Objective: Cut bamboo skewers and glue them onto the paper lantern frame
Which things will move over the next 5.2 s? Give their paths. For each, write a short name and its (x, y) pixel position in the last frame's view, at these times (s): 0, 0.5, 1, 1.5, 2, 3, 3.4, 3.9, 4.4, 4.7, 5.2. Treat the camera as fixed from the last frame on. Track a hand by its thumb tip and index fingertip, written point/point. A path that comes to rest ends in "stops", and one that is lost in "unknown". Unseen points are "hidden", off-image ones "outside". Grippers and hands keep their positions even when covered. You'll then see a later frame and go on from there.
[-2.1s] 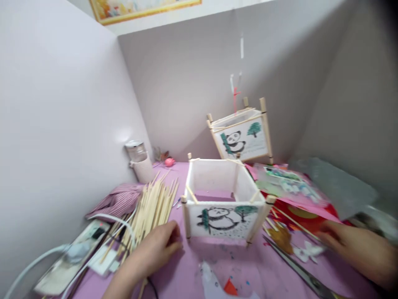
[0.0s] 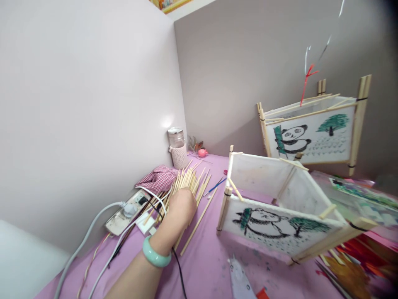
bamboo skewer: hidden (193, 168) (263, 197) (304, 133) (291, 151) (285, 173) (282, 176) (284, 170) (313, 219) hidden hidden
left hand: (192, 197)/(190, 196) (198, 185)/(195, 184) (278, 229)/(271, 232) (245, 221)/(242, 203) (206, 194)/(202, 188) (207, 195)/(207, 191) (207, 195)/(208, 192) (205, 191)/(204, 189) (218, 250)/(223, 245) outside unknown

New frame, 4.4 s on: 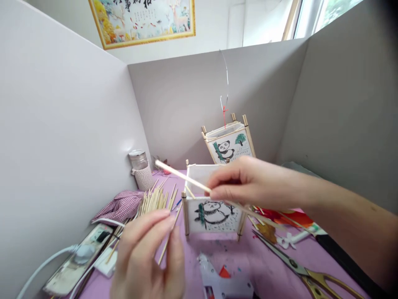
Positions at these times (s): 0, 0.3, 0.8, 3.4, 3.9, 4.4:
bamboo skewer: (215, 193) outside outside outside outside hidden
gold-handled scissors: (303, 272) (303, 272) (303, 272) (278, 241) (305, 270) (249, 287)
left hand: (171, 229)/(171, 221) (197, 276)/(198, 254) outside outside outside unknown
right hand: (211, 194)/(211, 202) outside outside outside outside outside

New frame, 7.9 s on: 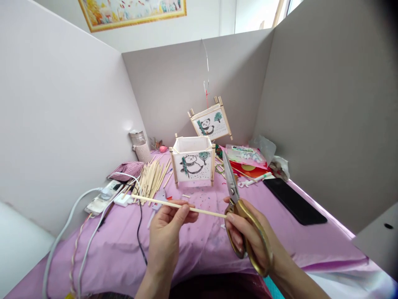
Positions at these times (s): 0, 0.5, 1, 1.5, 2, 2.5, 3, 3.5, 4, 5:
bamboo skewer: (179, 206) (181, 208) (192, 205) (202, 193) (202, 157) (189, 126) (183, 129) (194, 125) (196, 130) (193, 141)
gold-handled scissors: (239, 208) (241, 204) (243, 210) (249, 207) (256, 196) stops
left hand: (187, 204)/(185, 204) (191, 205)/(188, 205) (183, 197)/(187, 198) (211, 194)/(211, 192) (205, 152)/(203, 148) (187, 128)/(191, 125) (186, 129)/(188, 134) (195, 128)/(197, 132) (197, 133)/(197, 138) (194, 143)/(198, 143)
right hand: (228, 211)/(226, 205) (227, 206)/(227, 198) (230, 212)/(230, 204) (234, 207)/(235, 204) (242, 193)/(245, 197) (248, 194)/(249, 200) (245, 196)/(249, 201) (248, 194)/(248, 195) (248, 194)/(247, 201) (248, 195)/(246, 195)

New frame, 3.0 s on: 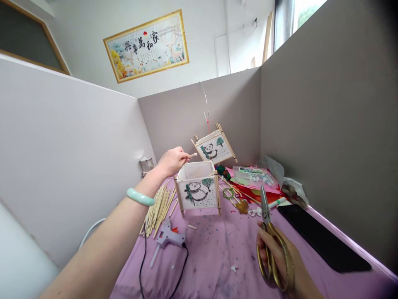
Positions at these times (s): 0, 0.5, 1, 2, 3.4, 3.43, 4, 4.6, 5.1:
bamboo skewer: (185, 158) (196, 153) (198, 157) (197, 167) (199, 168) (199, 168) (199, 169) (198, 169) (195, 193)
left hand: (188, 158)/(191, 162) (197, 156)/(200, 159) (200, 160)/(200, 164) (198, 169)/(201, 168) (210, 175)/(211, 175) (210, 175)/(212, 175) (211, 175)/(213, 175) (213, 173)/(213, 174) (216, 185)/(219, 187)
right hand: (254, 230)/(260, 236) (257, 226)/(259, 228) (257, 227)/(258, 236) (258, 228)/(257, 227) (262, 229)/(259, 225) (262, 229)/(259, 225) (256, 225)/(253, 232) (255, 228)/(256, 226) (254, 233)/(254, 228)

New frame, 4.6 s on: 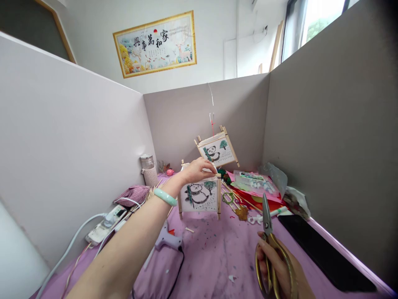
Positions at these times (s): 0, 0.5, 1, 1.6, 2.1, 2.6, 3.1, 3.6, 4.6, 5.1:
bamboo skewer: (200, 170) (199, 196) (183, 243) (178, 253) (179, 252) (177, 243) (178, 239) (180, 231) (178, 221) (180, 225)
gold-handled scissors: (270, 239) (269, 242) (240, 263) (238, 265) (238, 261) (240, 254) (240, 255) (240, 248) (237, 251) (238, 247)
left hand: (215, 176)/(216, 177) (223, 189)/(225, 191) (216, 221)/(216, 226) (214, 230)/(219, 235) (212, 228)/(217, 230) (213, 220)/(215, 224) (213, 217)/(215, 228) (214, 213)/(214, 220) (215, 209)/(212, 224) (213, 205)/(213, 217)
right hand: (257, 237)/(257, 234) (257, 243)/(255, 236) (229, 286)/(228, 254) (228, 280)/(225, 257) (226, 266)/(225, 255) (228, 257)/(226, 246) (228, 257)/(226, 246) (227, 250)/(227, 240) stops

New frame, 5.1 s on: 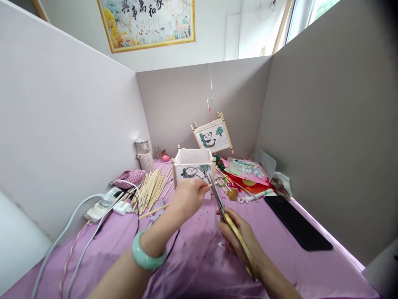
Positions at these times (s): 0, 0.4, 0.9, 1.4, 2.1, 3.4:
left hand: (207, 185)/(206, 195) (205, 186)/(204, 189) (209, 186)/(202, 199) (206, 187)/(204, 191) (204, 187)/(202, 191) (205, 184)/(205, 186)

